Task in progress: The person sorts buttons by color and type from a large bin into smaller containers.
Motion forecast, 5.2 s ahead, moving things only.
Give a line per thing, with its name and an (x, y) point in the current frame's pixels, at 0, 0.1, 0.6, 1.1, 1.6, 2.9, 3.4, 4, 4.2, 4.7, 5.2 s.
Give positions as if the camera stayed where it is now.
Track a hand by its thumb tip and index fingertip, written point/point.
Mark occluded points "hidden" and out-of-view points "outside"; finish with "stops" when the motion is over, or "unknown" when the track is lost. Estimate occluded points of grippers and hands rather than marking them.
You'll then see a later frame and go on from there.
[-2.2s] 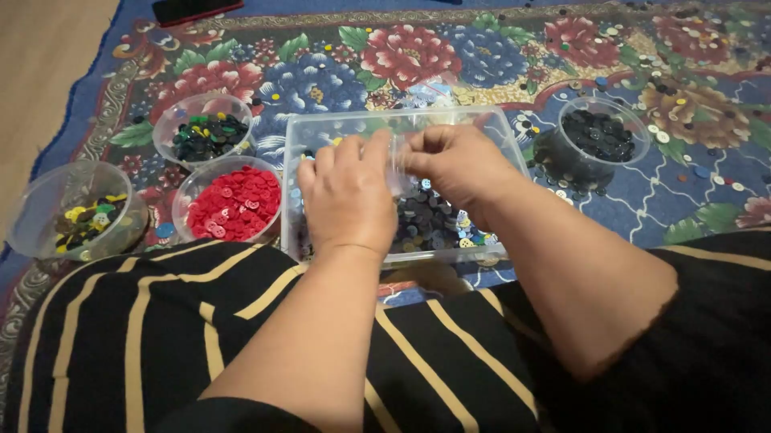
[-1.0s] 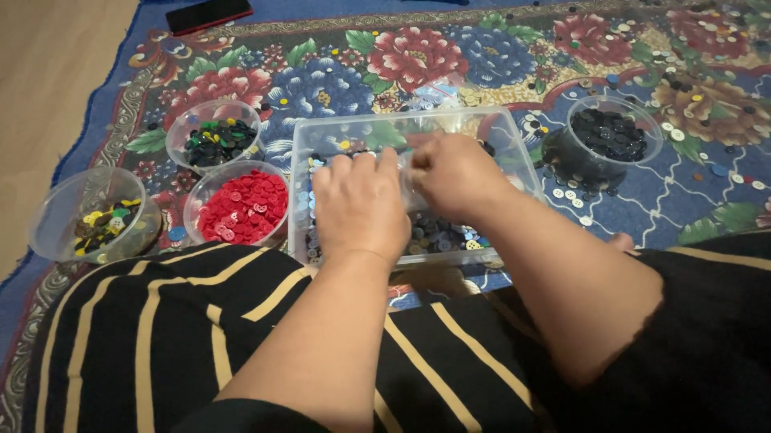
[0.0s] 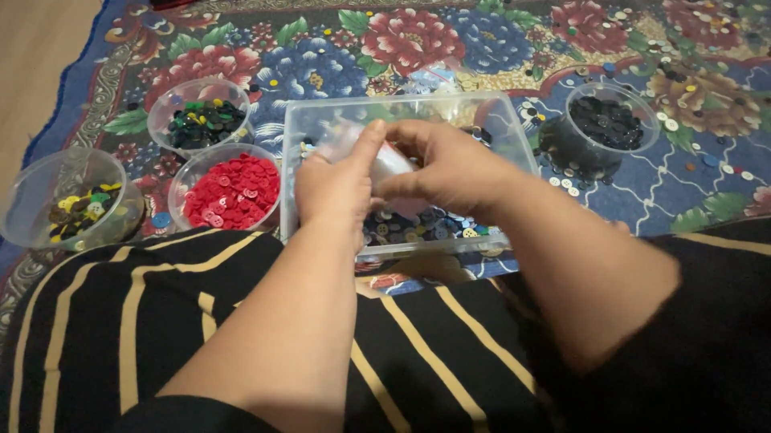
pack of clear zip bags with red stripe: (378, 156) (397, 156) (520, 121) (531, 139) stops
small clear zip bag: hidden hidden hidden (386, 173) (370, 173) (402, 175) (396, 180) (408, 180) (410, 179) (415, 180) (414, 165)
left hand: (386, 121)/(355, 145) (376, 109)/(364, 146) (392, 214)/(394, 217) (378, 164)/(355, 144) (361, 147)/(341, 144) (403, 186)/(404, 191) (398, 192)/(395, 200) (395, 187)/(385, 204) (407, 191)/(399, 204) (403, 204)/(406, 191) (414, 191)/(410, 153)
right hand: (370, 194)/(369, 137) (406, 159)/(399, 128) (517, 149)/(534, 130) (403, 176)/(399, 155) (386, 180)/(388, 174) (417, 187)/(416, 202) (410, 192)/(406, 193) (411, 189)/(401, 187) (418, 181)/(414, 177) (420, 188)/(419, 192) (418, 172)/(423, 168)

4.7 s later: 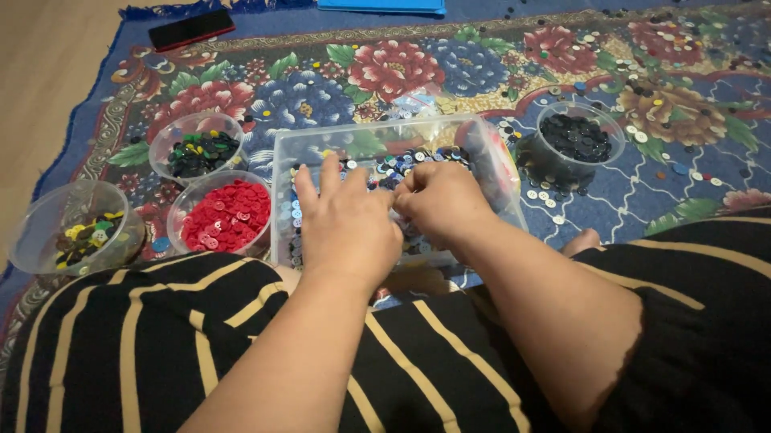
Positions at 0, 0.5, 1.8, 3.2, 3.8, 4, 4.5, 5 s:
small clear zip bag: (393, 198) (390, 184) (372, 196) (374, 175) (375, 185) (375, 184) (372, 181) (365, 176)
left hand: (382, 223)/(385, 210) (392, 210)/(385, 174) (387, 218)/(356, 169) (368, 190)/(363, 166) (369, 197)/(364, 173) (369, 199)/(363, 175) (379, 196)/(370, 180) (363, 189)/(357, 168)
right hand: (399, 206)/(398, 210) (395, 191)/(400, 186) (382, 202)/(375, 204) (430, 202)/(433, 198) (414, 210)/(406, 199) (415, 195)/(416, 197) (372, 155)/(380, 157) (418, 190)/(418, 180)

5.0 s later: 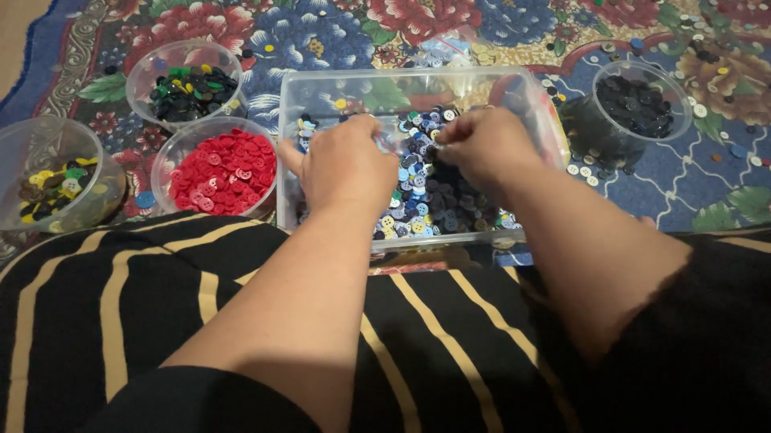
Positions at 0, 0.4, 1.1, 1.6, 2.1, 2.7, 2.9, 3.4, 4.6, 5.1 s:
left hand: (387, 154)/(381, 132) (389, 162)/(379, 137) (389, 160)/(384, 141) (393, 162)/(389, 143) (394, 167)/(389, 143) (393, 169)/(397, 155) (401, 161)/(396, 149) (393, 156)/(386, 128) (385, 158)/(378, 129) (386, 157)/(380, 134)
right hand: (440, 161)/(441, 150) (421, 177)/(424, 169) (455, 162)/(456, 166) (467, 152)/(464, 160) (445, 187)/(434, 179) (403, 146)/(399, 138) (432, 123)/(420, 113) (423, 207)/(427, 195) (448, 163)/(445, 156) (434, 179)/(433, 175)

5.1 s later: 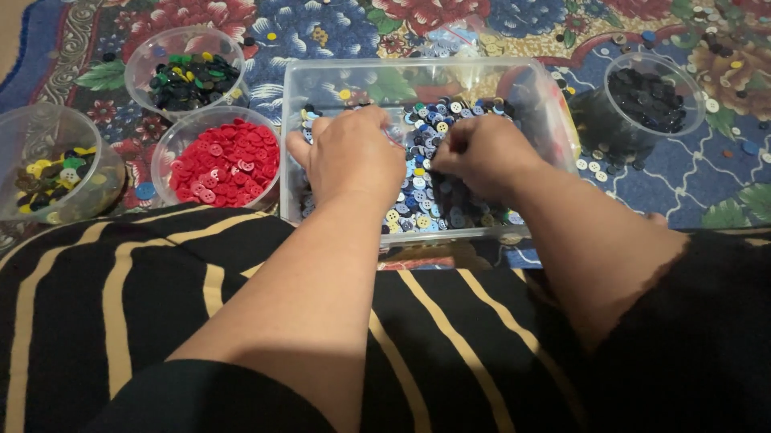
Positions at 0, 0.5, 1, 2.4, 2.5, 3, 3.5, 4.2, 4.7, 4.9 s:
small clear zip bag: (395, 130) (395, 132) (401, 136) (415, 148) (420, 157) stops
left hand: (392, 150)/(386, 127) (390, 148)/(383, 127) (393, 155)/(393, 134) (410, 162)/(411, 143) (411, 168)/(413, 149) stops
right hand: (440, 172)/(438, 169) (413, 183)/(411, 183) (424, 123)/(419, 120) (464, 194)/(461, 187) (467, 187)/(466, 184) (460, 155)/(462, 162) (459, 154)/(472, 167) (459, 157)/(457, 159) (445, 186)/(449, 181) (443, 182)/(449, 176)

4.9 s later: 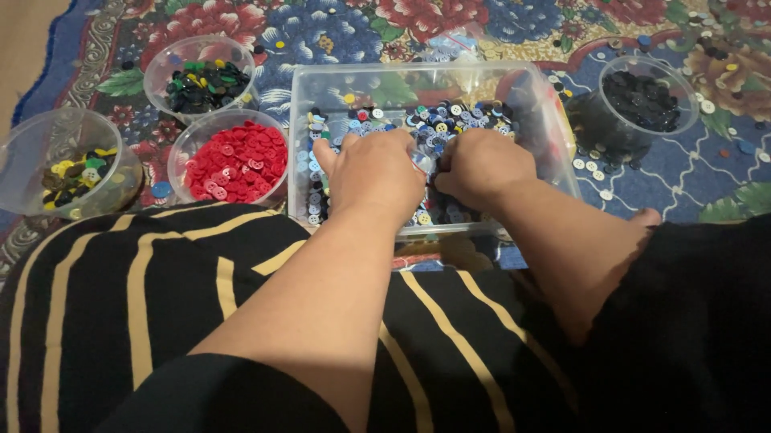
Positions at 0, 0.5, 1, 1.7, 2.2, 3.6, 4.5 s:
small clear zip bag: (420, 159) (420, 159) (417, 153) (413, 149) (412, 150) (398, 145) (404, 141)
left hand: (412, 169)/(411, 150) (407, 166)/(410, 150) (409, 168)/(408, 153) (407, 163)/(402, 145) (406, 164)/(401, 145) (386, 160)/(387, 140) (405, 162)/(404, 146)
right hand: (443, 182)/(449, 176) (443, 177)/(442, 168) (433, 128)/(439, 131) (433, 174)/(435, 166) (432, 187)/(435, 177) (420, 198)/(421, 190) (423, 146)/(415, 140)

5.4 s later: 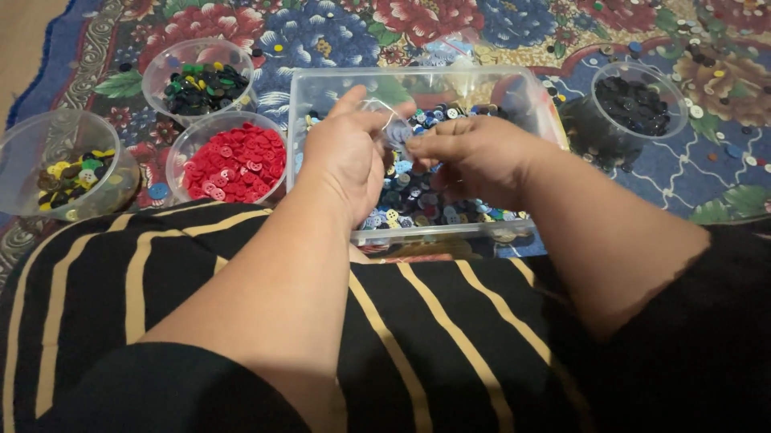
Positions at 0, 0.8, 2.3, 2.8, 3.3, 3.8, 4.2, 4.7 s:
small clear zip bag: (392, 130) (402, 139) (408, 144) (408, 145) (403, 135) stops
left hand: (379, 113)/(352, 88) (398, 132)/(391, 130) (389, 149)/(386, 141) (389, 152)/(378, 129) (405, 157)/(381, 120) (395, 149)/(363, 110) (393, 150)/(366, 105) (395, 145)/(362, 102)
right hand: (405, 142)/(416, 157) (409, 132)/(414, 131) (414, 119)/(416, 120) (418, 122)/(417, 126) (419, 135)/(411, 135) (412, 141)/(417, 134) (408, 133)/(416, 136) (409, 137)/(402, 130)

